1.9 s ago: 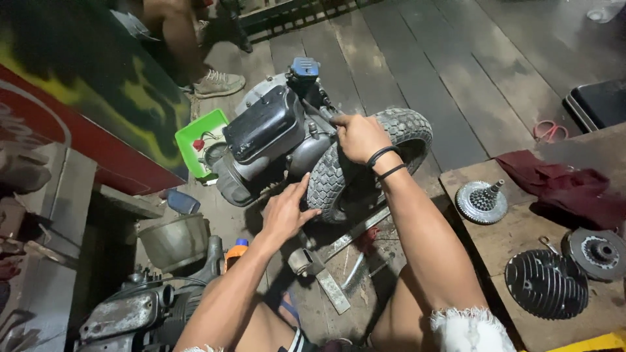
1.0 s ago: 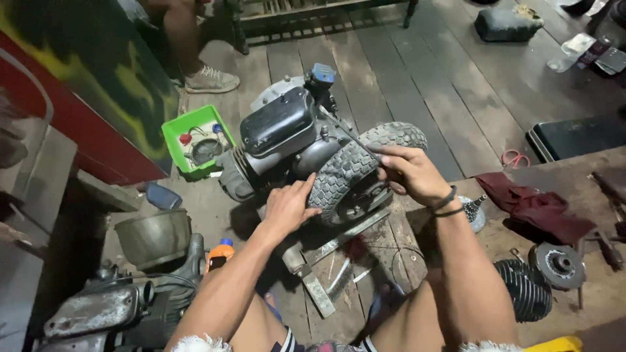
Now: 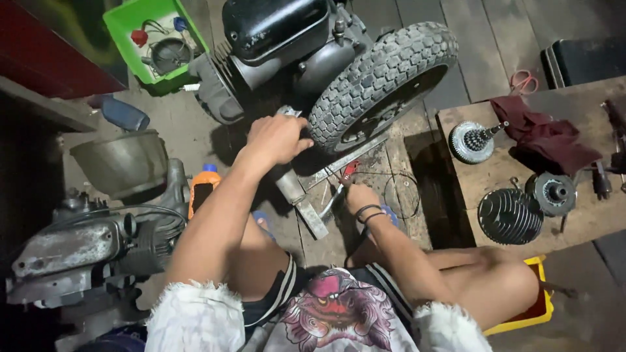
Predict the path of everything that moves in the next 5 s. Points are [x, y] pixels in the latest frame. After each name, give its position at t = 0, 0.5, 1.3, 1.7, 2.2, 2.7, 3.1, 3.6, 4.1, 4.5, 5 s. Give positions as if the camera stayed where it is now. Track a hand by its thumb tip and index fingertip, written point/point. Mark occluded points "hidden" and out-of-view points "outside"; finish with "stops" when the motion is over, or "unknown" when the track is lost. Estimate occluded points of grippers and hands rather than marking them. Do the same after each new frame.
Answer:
long screwdriver with amber handle: [341, 179] [345, 189] [345, 189] [359, 186] [399, 161] [411, 92] [486, 129] [543, 97] [431, 77] [456, 76] [577, 77]
left hand: [307, 143]/[301, 133] [302, 139]/[300, 121] [304, 143]/[303, 127] [301, 139]/[303, 129] [316, 120]/[322, 107] [320, 130]/[323, 106] [324, 133]/[318, 98] [321, 156]/[309, 138] [328, 137]/[306, 130] [326, 124]/[324, 101] [331, 140]/[311, 104]
right hand: [351, 197]/[354, 197] [355, 202]/[356, 204] [355, 195]/[349, 202] [365, 189]/[372, 193] [424, 170]/[421, 166] [429, 129]/[426, 107] [487, 134]/[489, 121] [526, 112]/[518, 92] [445, 109]/[447, 104] [464, 105]/[470, 90] [597, 89]/[568, 71]

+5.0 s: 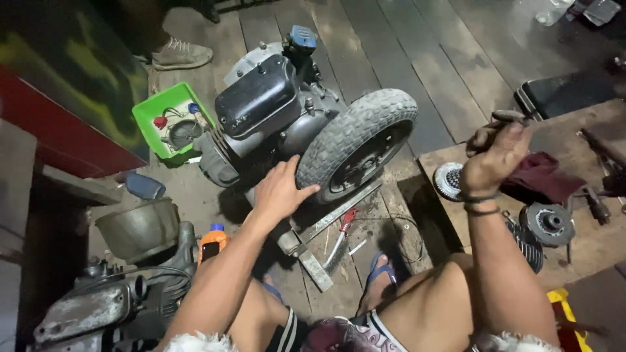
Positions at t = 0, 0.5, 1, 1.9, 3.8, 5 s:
long screwdriver with amber handle: [507, 118] [407, 116] [469, 106] [439, 117] [426, 129] [484, 110]
left hand: [314, 188]/[296, 158] [320, 179]/[301, 149] [317, 179]/[297, 149] [311, 197]/[295, 171] [315, 187]/[298, 159] [322, 188]/[307, 150]
right hand: [523, 127]/[500, 114] [413, 145]/[424, 155] [469, 108]/[462, 104] [429, 131]/[441, 124] [442, 150]/[439, 145] [439, 144]/[437, 137]

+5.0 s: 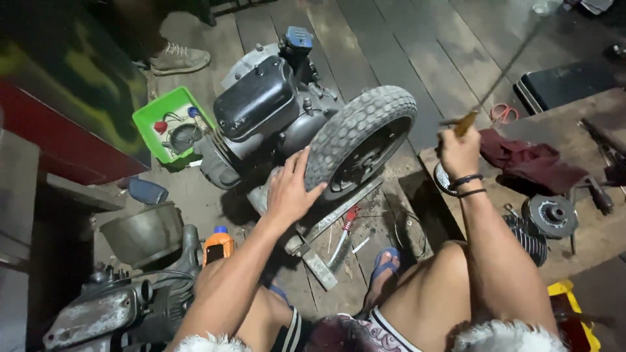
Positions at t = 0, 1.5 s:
long screwdriver with amber handle: [486, 98] [431, 126]
right hand: [441, 135]/[439, 127] [430, 145]/[438, 135]

